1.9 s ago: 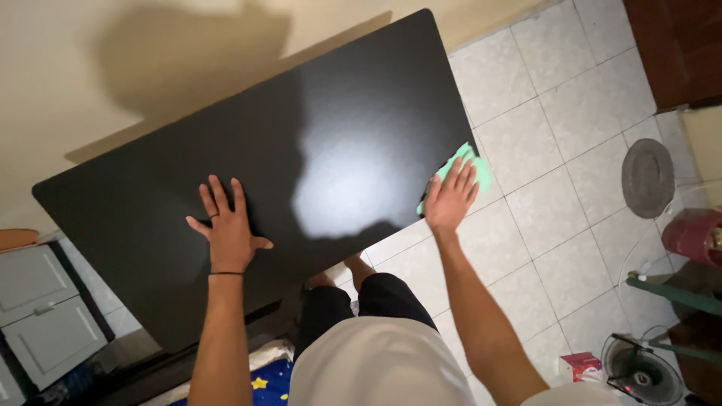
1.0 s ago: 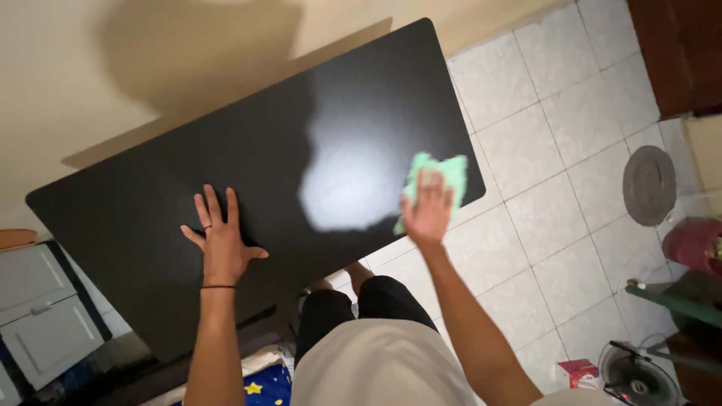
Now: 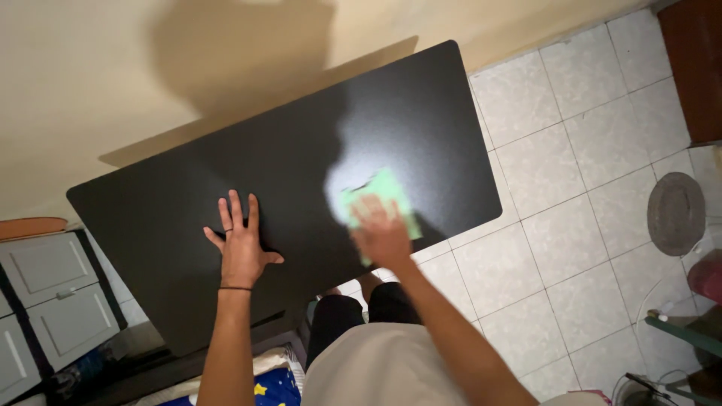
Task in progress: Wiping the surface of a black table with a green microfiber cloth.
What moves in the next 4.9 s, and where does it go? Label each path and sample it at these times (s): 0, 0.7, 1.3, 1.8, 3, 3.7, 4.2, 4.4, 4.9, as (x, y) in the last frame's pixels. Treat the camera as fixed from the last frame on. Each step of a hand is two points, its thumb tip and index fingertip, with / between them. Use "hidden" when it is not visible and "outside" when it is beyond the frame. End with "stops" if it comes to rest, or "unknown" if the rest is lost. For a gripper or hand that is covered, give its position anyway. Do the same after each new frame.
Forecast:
green microfiber cloth: (379, 212) (369, 209) (458, 158) (361, 208) (313, 222) (432, 141) (336, 211) (408, 153) (377, 162)
right hand: (352, 231)/(351, 206) (341, 222)/(350, 193) (431, 156)/(446, 130) (336, 224)/(341, 200) (300, 256)/(284, 231) (403, 141)/(423, 113) (322, 240)/(308, 217) (382, 170)/(385, 139) (346, 173)/(357, 142)

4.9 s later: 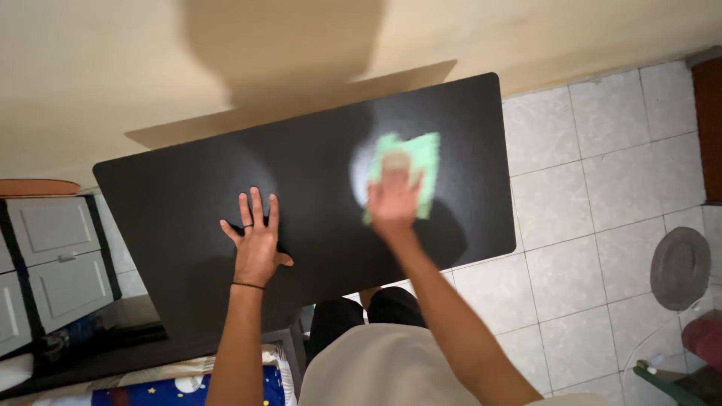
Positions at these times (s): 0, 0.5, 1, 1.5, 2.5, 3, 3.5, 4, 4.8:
green microfiber cloth: (404, 176) (391, 170) (455, 147) (350, 157) (334, 151) (468, 124) (331, 191) (443, 177) (402, 178)
left hand: (290, 264)/(271, 197) (289, 264)/(272, 197) (291, 265)/(273, 196) (291, 266)/(273, 198) (292, 266)/(275, 200) (294, 265)/(277, 200) (296, 264)/(280, 199) (293, 265)/(265, 214) (260, 287)/(206, 243)
right hand: (371, 183)/(388, 154) (367, 189)/(367, 158) (417, 140)/(444, 117) (326, 181)/(319, 151) (315, 178)/(308, 147) (445, 111)/(477, 90) (310, 215)/(307, 185) (417, 165)/(444, 147) (369, 181)/(383, 153)

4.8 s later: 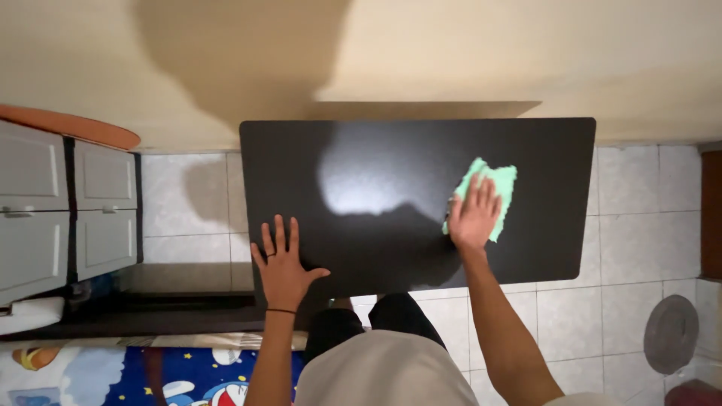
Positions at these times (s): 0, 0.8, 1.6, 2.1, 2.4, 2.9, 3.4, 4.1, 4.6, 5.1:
green microfiber cloth: (482, 200) (428, 200) (311, 189) (477, 172) (382, 155) (398, 149) (391, 158) (283, 209) (310, 204) (295, 247)
left hand: (329, 272)/(291, 219) (329, 273)/(292, 220) (327, 274)/(294, 223) (328, 276)/(292, 223) (330, 278)/(295, 224) (331, 278)/(296, 225) (330, 280)/(294, 226) (241, 260)/(240, 250) (236, 258)/(247, 252) (234, 256)/(249, 250)
right hand: (448, 196)/(468, 173) (403, 210)/(417, 185) (296, 212)/(289, 184) (453, 159)/(481, 145) (354, 152)/(375, 131) (378, 156)/(388, 129) (365, 151)/(387, 133) (272, 244)/(257, 217) (305, 233)/(295, 212) (285, 284)/(284, 266)

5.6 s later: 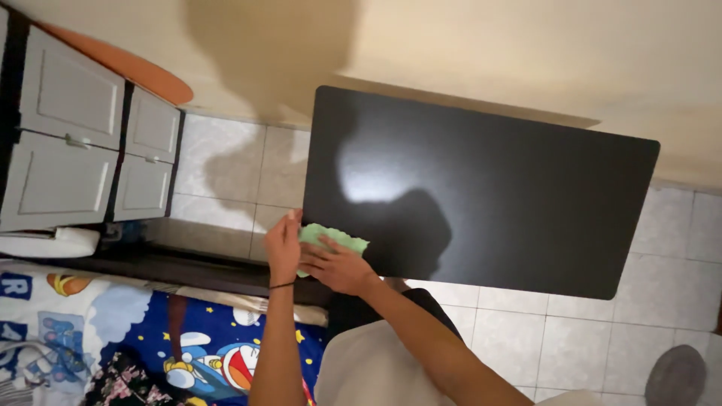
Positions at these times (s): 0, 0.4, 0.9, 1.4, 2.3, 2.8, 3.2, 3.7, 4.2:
green microfiber cloth: (328, 247) (459, 239) (355, 213) (524, 259) (478, 209) (441, 193) (395, 188) (499, 232) (373, 197)
left hand: (291, 214)/(299, 211) (328, 234)/(314, 213) (327, 230)/(313, 210) (365, 252)/(333, 209) stops
right hand: (319, 276)/(301, 264) (429, 244)/(439, 220) (341, 229)/(339, 202) (504, 246)/(531, 233) (453, 211)/(465, 189) (415, 186)/(437, 168) (369, 203)/(370, 176) (478, 219)/(501, 206) (352, 209)/(356, 181)

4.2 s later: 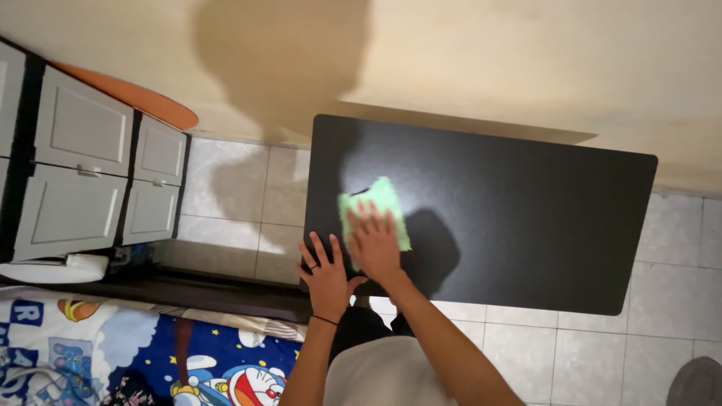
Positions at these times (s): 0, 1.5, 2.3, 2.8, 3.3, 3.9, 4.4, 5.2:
green microfiber cloth: (373, 221) (403, 184) (409, 190) (542, 213) (431, 163) (537, 183) (390, 230) (463, 259)
left hand: (367, 277)/(330, 236) (364, 275)/(330, 235) (365, 273)/(330, 231) (363, 276)/(330, 233) (363, 274)/(330, 232) (363, 269)/(328, 228) (363, 276)/(332, 226) (413, 289)/(409, 235)
right hand: (353, 233)/(356, 205) (376, 199)/(379, 169) (383, 209)/(386, 182) (517, 205)/(538, 184) (401, 175)/(408, 149) (516, 167)/(540, 152) (364, 245)/(366, 221) (436, 268)/(446, 244)

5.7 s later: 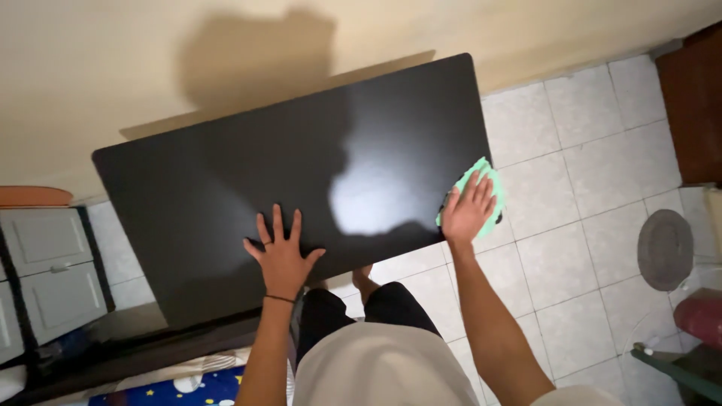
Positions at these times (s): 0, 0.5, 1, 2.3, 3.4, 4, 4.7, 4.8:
green microfiber cloth: (473, 198) (450, 212) (393, 189) (390, 131) (407, 115) (325, 126) (359, 117) (411, 102)
left hand: (322, 252)/(297, 211) (337, 243)/(300, 194) (336, 249)/(301, 198) stops
right hand: (455, 190)/(478, 173) (422, 221)/(430, 195) (367, 205)/(374, 178) (366, 151)/(363, 122) (380, 125)/(387, 93) (299, 134)/(304, 102) (339, 126)/(337, 93) (389, 108)/(397, 77)

